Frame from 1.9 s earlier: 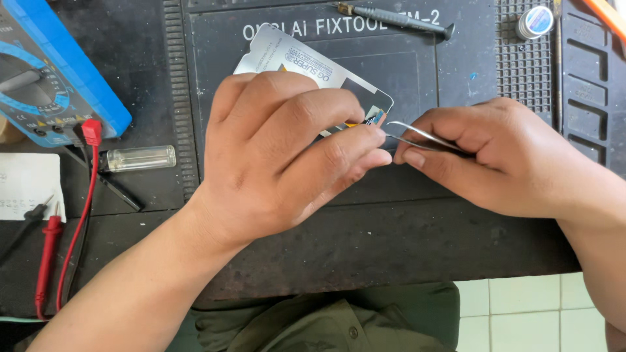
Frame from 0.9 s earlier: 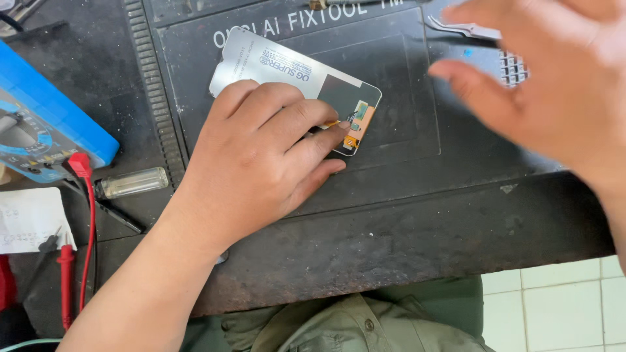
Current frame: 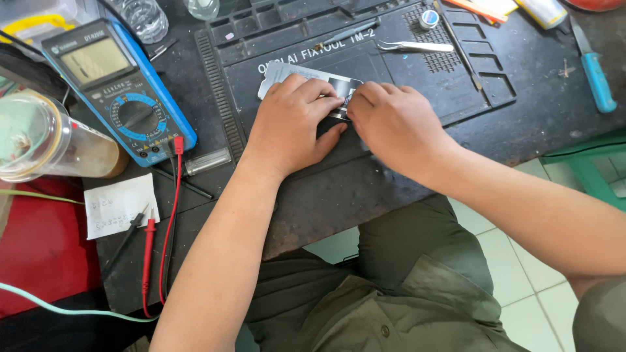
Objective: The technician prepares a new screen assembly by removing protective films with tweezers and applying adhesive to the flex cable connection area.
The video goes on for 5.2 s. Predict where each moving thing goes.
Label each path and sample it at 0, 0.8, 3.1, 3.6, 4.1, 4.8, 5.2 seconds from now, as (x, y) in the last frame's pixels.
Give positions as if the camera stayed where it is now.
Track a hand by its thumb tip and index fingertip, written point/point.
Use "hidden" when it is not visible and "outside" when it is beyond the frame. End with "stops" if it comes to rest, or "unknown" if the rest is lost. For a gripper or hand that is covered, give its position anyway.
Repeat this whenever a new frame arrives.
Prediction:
phone screen assembly with orange flex cable: (315, 88) (331, 90) hidden hidden (329, 95) stops
syringe of yellowish paste: hidden hidden outside hidden hidden (403, 162) (293, 68)
left hand: (345, 132)/(338, 112) (343, 119)/(342, 98) (588, 193)/(580, 186) unknown
right hand: (357, 122)/(362, 118) (372, 106)/(383, 104) outside outside unknown

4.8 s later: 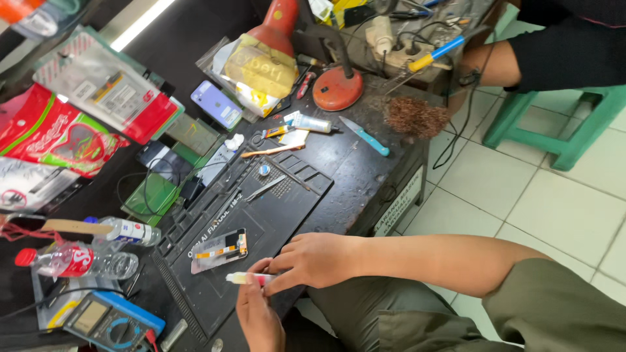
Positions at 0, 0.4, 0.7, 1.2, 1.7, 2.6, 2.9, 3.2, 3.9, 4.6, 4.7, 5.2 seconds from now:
curved metal tweezers: (266, 187) (266, 187) (266, 187) (246, 199) (218, 199) (213, 230) (218, 234) (210, 246) (217, 243) (213, 239) (218, 219) (214, 206)
syringe of yellowish paste: (250, 280) (167, 269) (153, 257) (172, 260) (157, 257) (169, 257) (161, 257) (155, 258) (167, 256) (150, 262) (138, 271) (188, 265)
left hand: (250, 281)/(267, 267) (173, 271)/(185, 262) (155, 260)/(159, 252) (180, 259)/(178, 251) (163, 261)/(169, 255) (166, 258)/(179, 256) (163, 258)/(169, 252) (165, 260)/(164, 252) (184, 255)/(180, 252) (165, 260)/(166, 253) (150, 268)/(156, 255) (213, 253)/(203, 274)
right hand: (289, 280)/(269, 292) (293, 200)/(295, 200) (264, 160)/(263, 160) (249, 196)/(252, 191) (220, 210)/(216, 204) (221, 232)/(224, 222) (229, 239)/(227, 227) (221, 249)/(217, 246) (219, 249)/(221, 246) (223, 239)/(224, 234) (226, 221)/(226, 218) (211, 217)/(213, 209)

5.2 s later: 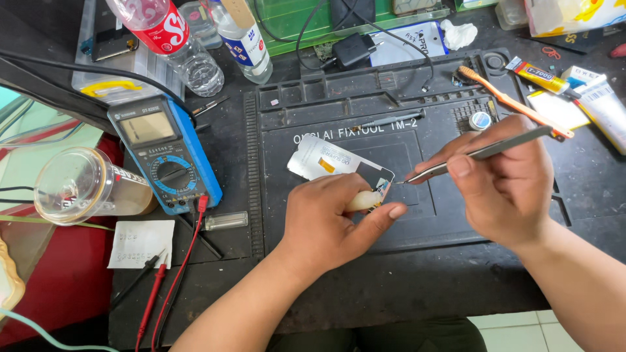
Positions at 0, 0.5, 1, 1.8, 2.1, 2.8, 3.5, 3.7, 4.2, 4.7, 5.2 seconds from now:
curved metal tweezers: (479, 154) (464, 177) (461, 181) (482, 154) (453, 217) (426, 231) (414, 236) (412, 240) stops
syringe of yellowish paste: (360, 201) (351, 194) (350, 195) (326, 173) (332, 160) stops
left hand: (400, 213)/(355, 219) (388, 199)/(340, 216) (388, 198)/(338, 216) (374, 192)/(332, 191) (368, 188)/(324, 179) (357, 190)/(326, 179) (358, 191)/(326, 181) (359, 189)/(327, 181) (358, 188)/(325, 173) stops
right hand: (457, 166)/(470, 155) (442, 186)/(455, 179) (442, 189)/(457, 186) (467, 159)/(476, 156) (437, 226)/(444, 226) (403, 234)/(412, 237) (394, 235)/(406, 244) (394, 238)/(405, 246) stops

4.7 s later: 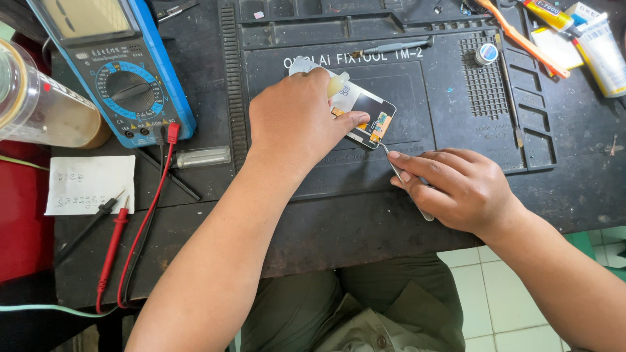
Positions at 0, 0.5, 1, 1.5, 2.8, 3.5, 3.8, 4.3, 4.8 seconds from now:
curved metal tweezers: (408, 184) (409, 184) (515, 94) (482, 97) (476, 86) (476, 86) (476, 86) (467, 78) (458, 69)
syringe of yellowish paste: (334, 86) (334, 87) (345, 82) (390, 88) (580, 113) stops
left hand: (360, 120)/(320, 101) (360, 120)/(321, 102) (378, 108)/(331, 101) (407, 108)/(410, 70) (363, 116)/(375, 90) (351, 90)/(366, 87) (337, 69)/(353, 71) (392, 85)/(388, 84) (398, 100)/(388, 112)
right hand: (395, 178)/(406, 187) (398, 177)/(409, 186) (522, 105)/(526, 102) (479, 111)/(488, 93) (579, 133)/(594, 131) (578, 105)/(578, 107) outside/(468, 11) (421, 72)/(426, 57) (456, 89)/(480, 81)

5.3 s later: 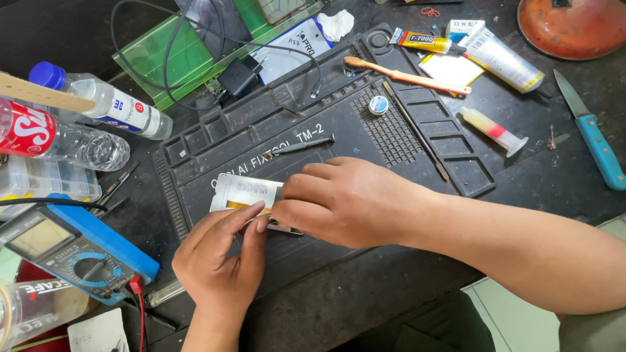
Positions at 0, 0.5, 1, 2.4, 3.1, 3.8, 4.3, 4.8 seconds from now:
curved metal tweezers: (271, 213) (273, 206) (314, 148) (376, 266) (327, 211) (337, 190) (342, 199) (347, 207)
left hand: (259, 221)/(259, 209) (245, 212)/(257, 209) (241, 212)/(227, 206) (287, 216)/(273, 202) (287, 218)/(270, 203) (293, 218)/(274, 201) stops
right hand: (287, 221)/(284, 215) (291, 207)/(302, 208) (321, 156)/(327, 136) (382, 285)/(383, 287) (325, 228)/(322, 210) (335, 206)/(337, 192) (336, 211)/(346, 202) (344, 218)/(347, 206)

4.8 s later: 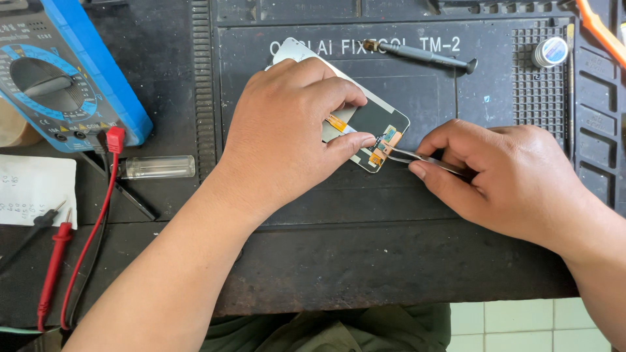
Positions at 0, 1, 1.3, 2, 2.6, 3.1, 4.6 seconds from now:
curved metal tweezers: (440, 164) (444, 165) (445, 164) (442, 159) (454, 138) (439, 149) (435, 149)
left hand: (369, 147)/(358, 113) (368, 148)/(359, 113) (369, 147)/(358, 114) (368, 148)/(358, 114) (359, 151)/(368, 125) (347, 193)/(361, 151) (337, 171)/(370, 149)
right hand: (424, 175)/(432, 163) (424, 175)/(442, 162) (422, 175)/(440, 164) (419, 172)/(443, 162) (434, 156)/(429, 134) (436, 151)/(426, 147) (433, 147)/(425, 146)

